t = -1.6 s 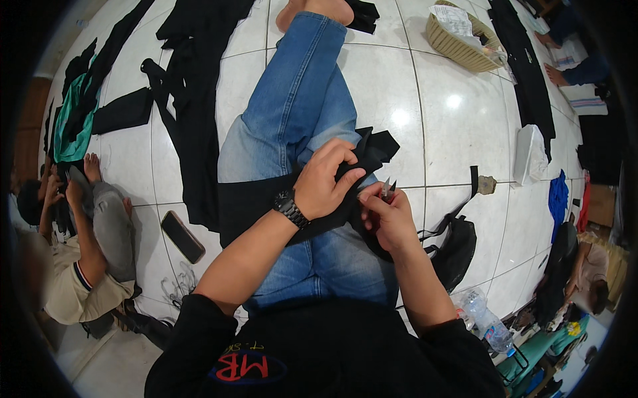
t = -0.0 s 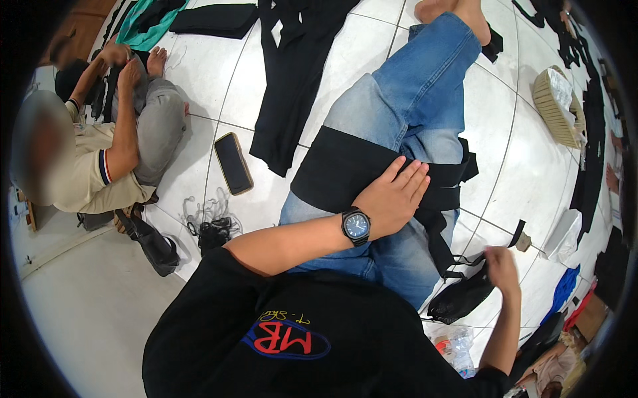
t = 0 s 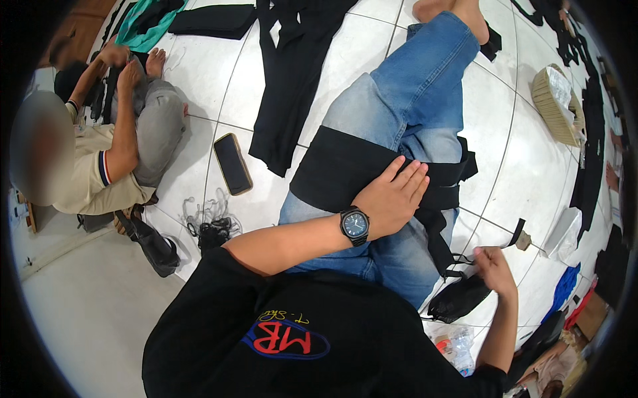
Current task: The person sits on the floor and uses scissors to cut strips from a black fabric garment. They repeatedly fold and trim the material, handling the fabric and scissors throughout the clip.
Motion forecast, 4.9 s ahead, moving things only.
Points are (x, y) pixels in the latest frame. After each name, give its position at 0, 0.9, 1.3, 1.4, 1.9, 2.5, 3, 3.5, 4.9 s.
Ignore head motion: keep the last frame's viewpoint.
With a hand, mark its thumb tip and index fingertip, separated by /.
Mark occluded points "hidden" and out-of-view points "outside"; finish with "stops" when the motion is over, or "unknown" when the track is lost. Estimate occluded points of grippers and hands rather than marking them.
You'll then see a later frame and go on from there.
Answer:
black fabric piece: (379, 177) (371, 179) (369, 177) (368, 177) (366, 173) (369, 171) (371, 179) (376, 186) (377, 190)
red thread snips: hidden hidden (468, 291) (487, 263) (475, 285) (472, 295) hidden hidden hidden
left hand: (415, 207)/(427, 180) (404, 222)/(418, 188) (405, 222)/(417, 189) (402, 221)/(413, 189) (397, 220)/(406, 187) (394, 218)/(402, 191) (390, 219)/(398, 194) (380, 217)/(394, 189) (322, 187)/(305, 173)
right hand: (490, 246)/(486, 256) (475, 243)/(480, 232) (495, 257)/(481, 273) (499, 243)/(493, 238) (499, 255)/(485, 269) (484, 262)/(474, 272) (493, 265)/(498, 274) (471, 250)/(478, 254) (488, 242)/(490, 248)

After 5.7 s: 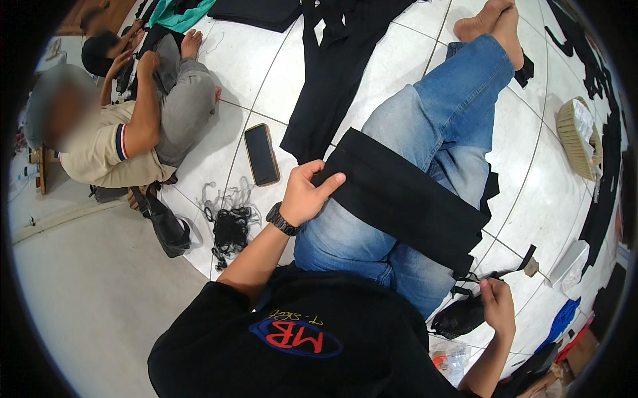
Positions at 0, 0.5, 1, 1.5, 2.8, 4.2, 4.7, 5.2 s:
black fabric piece: (407, 197) (410, 200) (412, 199) (413, 201) (404, 203) (406, 202) (412, 212) (408, 225)
red thread snips: hidden hidden hidden hidden hidden hidden (485, 263) (471, 266)
left hand: (345, 178)/(334, 181) (347, 173)/(344, 179) (347, 175)/(344, 176) (346, 175)/(342, 180) (320, 166)/(322, 166) (206, 212)/(207, 209) (333, 152)/(330, 138) (434, 195)/(441, 172)
right hand: (488, 282)/(483, 297) (485, 269)/(491, 273) (505, 281)/(509, 288) (513, 284)/(516, 291) (520, 291)/(518, 300) (505, 231)/(501, 220) (473, 257)/(481, 242) (463, 259)/(465, 257)

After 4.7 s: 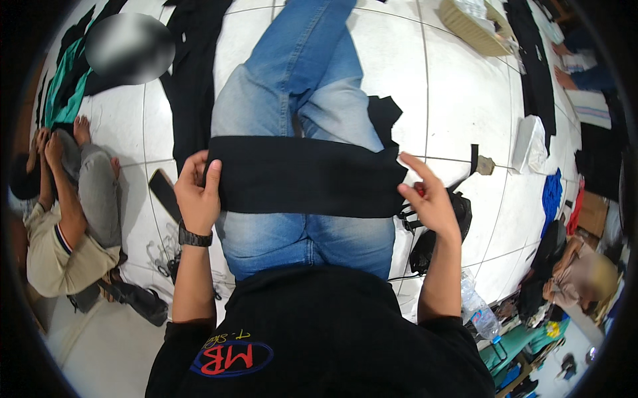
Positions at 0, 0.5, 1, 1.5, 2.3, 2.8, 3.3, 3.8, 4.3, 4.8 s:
black fabric piece: (309, 177) (317, 191) (314, 195) (312, 192) (295, 180) (292, 178) (276, 175) (285, 171) (272, 172) (273, 170)
red thread snips: (420, 188) (398, 200) (379, 210) (375, 164) (436, 170) (442, 211) hidden hidden hidden (443, 219)
left hand: (205, 164)/(199, 153) (305, 151)/(302, 126) (360, 138)/(350, 132) (355, 130)/(346, 125) (354, 177)/(341, 163) (348, 180)/(342, 158) (330, 173)/(326, 158) (347, 179)/(355, 161) (337, 181)/(333, 149) (341, 185)/(332, 151)
right hand: (401, 188)/(404, 170) (384, 197)/(386, 194) (364, 211)/(370, 208) (351, 166)/(354, 159) (442, 142)/(439, 143) (446, 191)/(447, 214) (454, 177)/(463, 184) (448, 190)/(456, 187) (414, 168)/(413, 144) (453, 168)/(429, 175)

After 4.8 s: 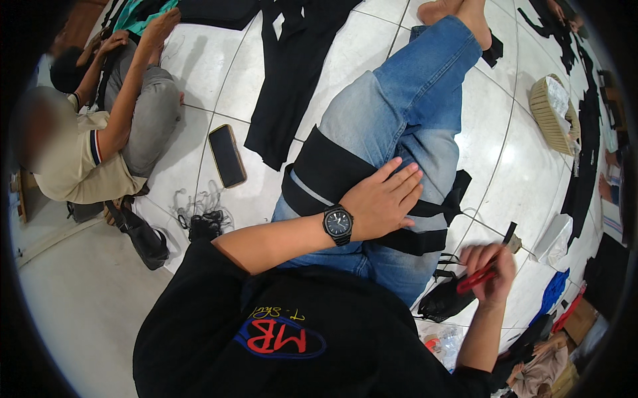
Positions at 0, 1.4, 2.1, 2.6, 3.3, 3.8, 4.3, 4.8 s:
black fabric piece: (351, 179) (346, 177) (347, 172) (358, 183) (375, 186) (383, 198) (383, 198) (376, 197)
red thread snips: (477, 278) (484, 271) (480, 265) hidden hidden (445, 275) (404, 299) (472, 236)
left hand: (411, 218)/(415, 187) (405, 220)/(409, 182) (393, 211)/(400, 180) (388, 203)/(394, 178) (382, 201)/(392, 176) (400, 236)/(411, 200) (284, 195)/(283, 193) (211, 221)/(208, 204)
right hand: (501, 240)/(480, 237) (512, 243)/(498, 242) (501, 239)/(491, 235) (504, 255)/(506, 264) (494, 254)/(498, 262) (483, 250)/(460, 220) (402, 277)/(368, 264) (459, 228)/(467, 214)

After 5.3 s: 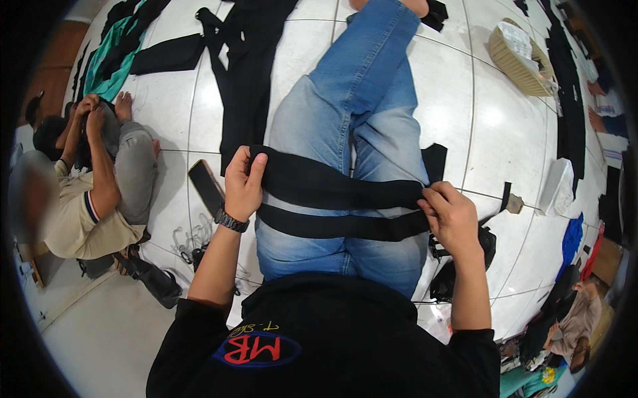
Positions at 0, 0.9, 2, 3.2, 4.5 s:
black fabric piece: (339, 192) (356, 189) (352, 183) stops
red thread snips: (429, 206) (438, 216) (416, 176) (415, 194) (415, 197)
left hand: (262, 154)/(263, 157) (419, 187)/(422, 173) (410, 120)/(407, 123) (409, 119)/(404, 121) (413, 126)/(410, 127)
right hand: (424, 203)/(430, 198) (423, 211)/(433, 206) (397, 169)/(401, 169) (402, 170)/(402, 169) (405, 171)/(406, 173)

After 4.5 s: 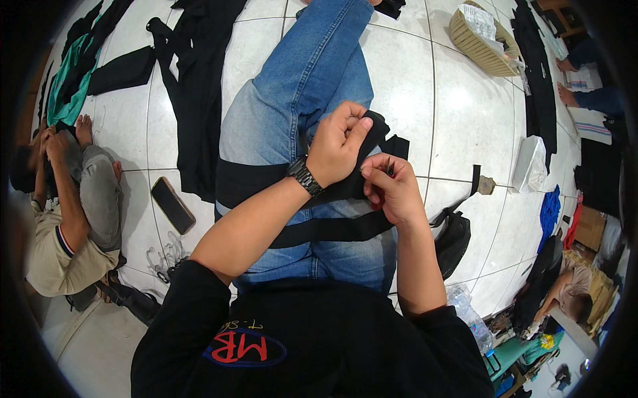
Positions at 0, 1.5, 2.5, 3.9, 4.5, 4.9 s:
black fabric piece: (309, 189) (309, 187) (309, 188) (309, 183) (308, 184) (317, 174)
red thread snips: (377, 193) (393, 181) (391, 183) (408, 190) (420, 188) (442, 183)
left hand: (368, 120)/(366, 122) (356, 181)/(349, 172) (361, 178)/(358, 169) (335, 195)/(334, 162) (375, 212)/(367, 148) (334, 179)/(337, 160)
right hand: (363, 168)/(365, 169) (367, 175)/(367, 170) (371, 175)/(371, 175) (421, 161)/(415, 162) (428, 164)/(422, 166) (442, 159)/(440, 161)

